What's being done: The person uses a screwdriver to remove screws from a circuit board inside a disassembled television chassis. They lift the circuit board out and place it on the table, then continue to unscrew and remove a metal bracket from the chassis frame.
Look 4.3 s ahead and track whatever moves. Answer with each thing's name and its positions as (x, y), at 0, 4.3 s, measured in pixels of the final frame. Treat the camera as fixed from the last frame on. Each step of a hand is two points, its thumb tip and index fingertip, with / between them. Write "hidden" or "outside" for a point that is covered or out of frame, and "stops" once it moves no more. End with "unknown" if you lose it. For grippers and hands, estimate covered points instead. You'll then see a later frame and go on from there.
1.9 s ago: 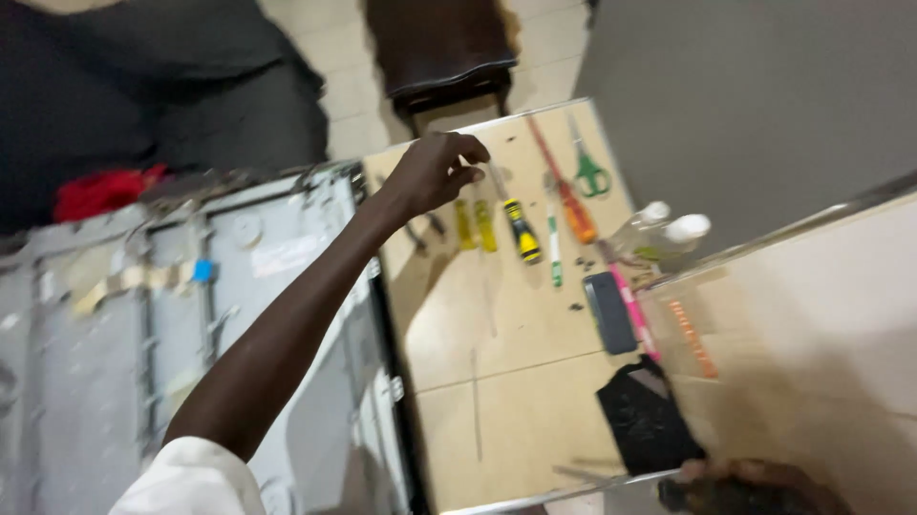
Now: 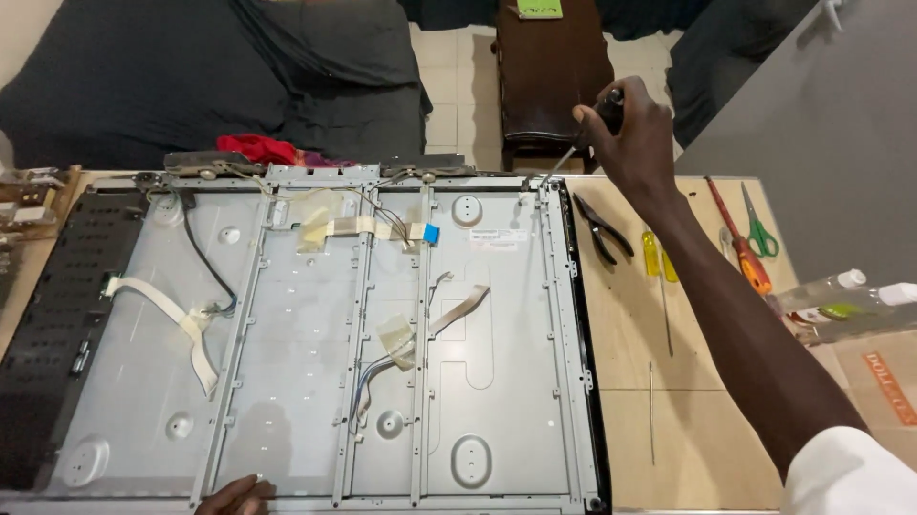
black-handled screwdriver: (595, 124) (557, 136)
right hand: (575, 104)/(603, 106) (547, 105)/(566, 101)

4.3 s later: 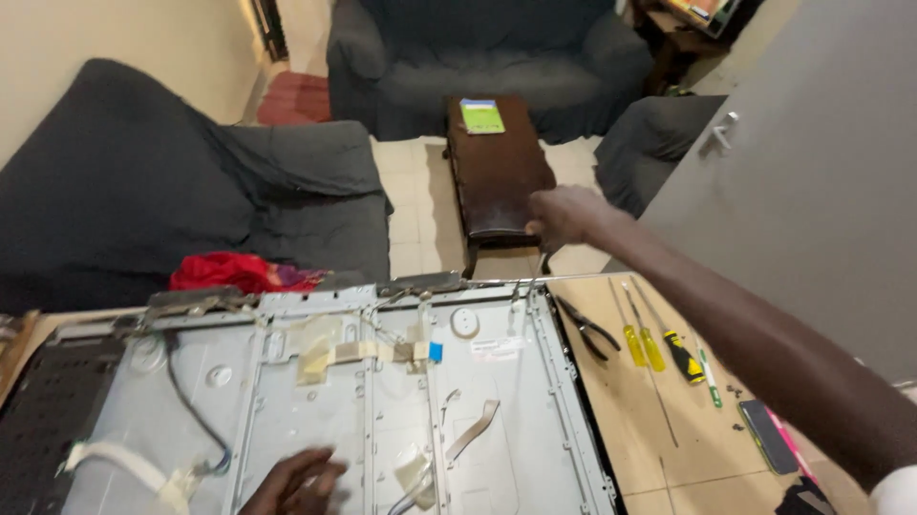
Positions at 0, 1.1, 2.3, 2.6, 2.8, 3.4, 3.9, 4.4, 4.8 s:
black-handled screwdriver: (543, 250) (536, 243) (555, 231) (553, 238) (558, 234) (552, 247) (561, 247) (566, 242) (574, 240)
right hand: (531, 226)/(546, 221) (522, 217)/(546, 211) (563, 230)/(563, 216) (567, 236)/(561, 219) (560, 232)/(575, 213) (565, 238)/(567, 225) (576, 236)/(578, 225) (584, 237)/(584, 216) (599, 235)/(597, 210)

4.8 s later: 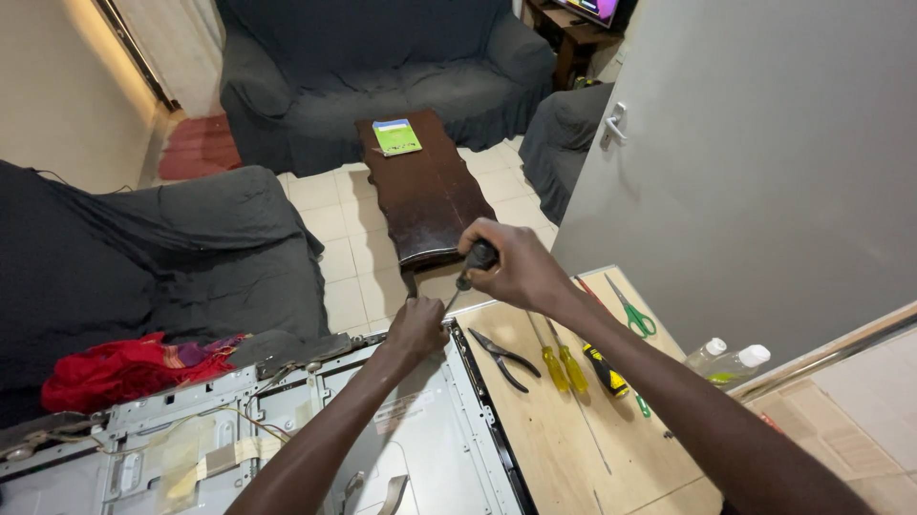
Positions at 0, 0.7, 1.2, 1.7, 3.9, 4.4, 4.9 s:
black-handled screwdriver: (468, 273) (621, 500) (592, 512) (565, 476) (594, 501) stops
small black screw: hidden (540, 418) (522, 427) hidden hidden (566, 307) (566, 307)
left hand: (441, 332)/(434, 328) (496, 403)/(493, 399) (528, 453)/(526, 439) (529, 478)/(537, 452) unknown
right hand: (471, 278)/(464, 251) outside outside (561, 487)/(558, 476) (607, 336)/(607, 346) (585, 303)/(590, 316) (578, 305)/(571, 297)

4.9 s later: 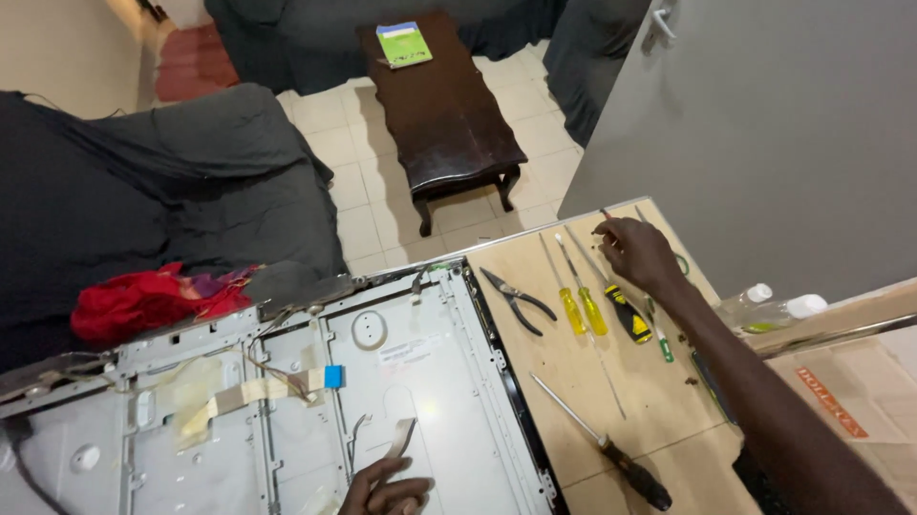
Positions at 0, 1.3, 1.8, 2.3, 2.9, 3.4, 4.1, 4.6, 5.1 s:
long metal bracket: (500, 393) (453, 482) (454, 491) (490, 470) outside outside outside outside outside
right hand: (605, 245)/(597, 235) (500, 455)/(505, 450) (500, 474)/(511, 455) outside outside outside outside outside outside

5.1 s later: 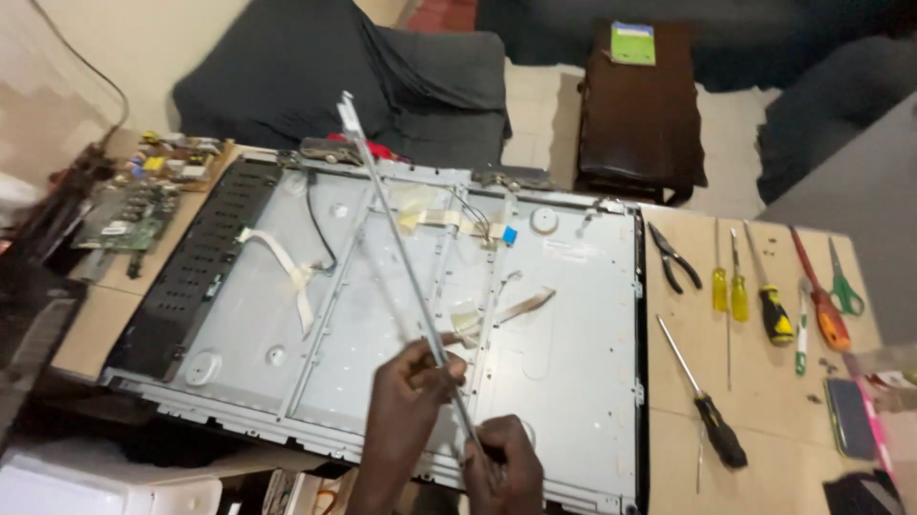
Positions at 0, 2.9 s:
long metal bracket: (418, 293) (190, 257)
left hand: (465, 361)/(456, 335) (161, 306)/(158, 286)
right hand: (470, 439)/(474, 445) (460, 405)/(476, 383)

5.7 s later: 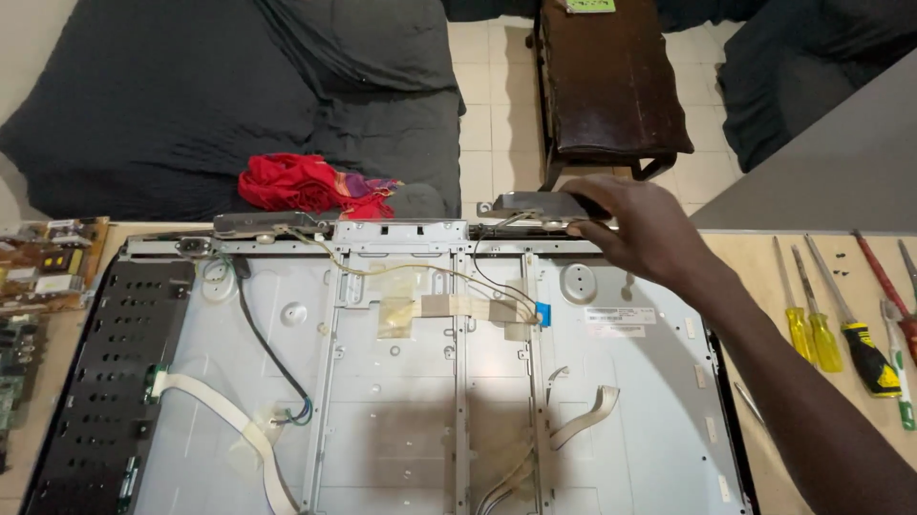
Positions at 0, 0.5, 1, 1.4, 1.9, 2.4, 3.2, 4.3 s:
black TV speaker: (552, 209) (587, 326) (427, 442) (450, 448) (436, 440) (439, 442) (436, 464) outside
black TV speaker: (266, 225) (266, 225) (266, 225) (281, 222) (263, 216) (284, 217) (228, 254) outside
right hand: (579, 229)/(560, 188) (621, 369)/(624, 311) (459, 469)/(459, 425) (458, 491)/(474, 451) (442, 483)/(460, 461) (443, 489)/(468, 450) outside/(479, 474) outside

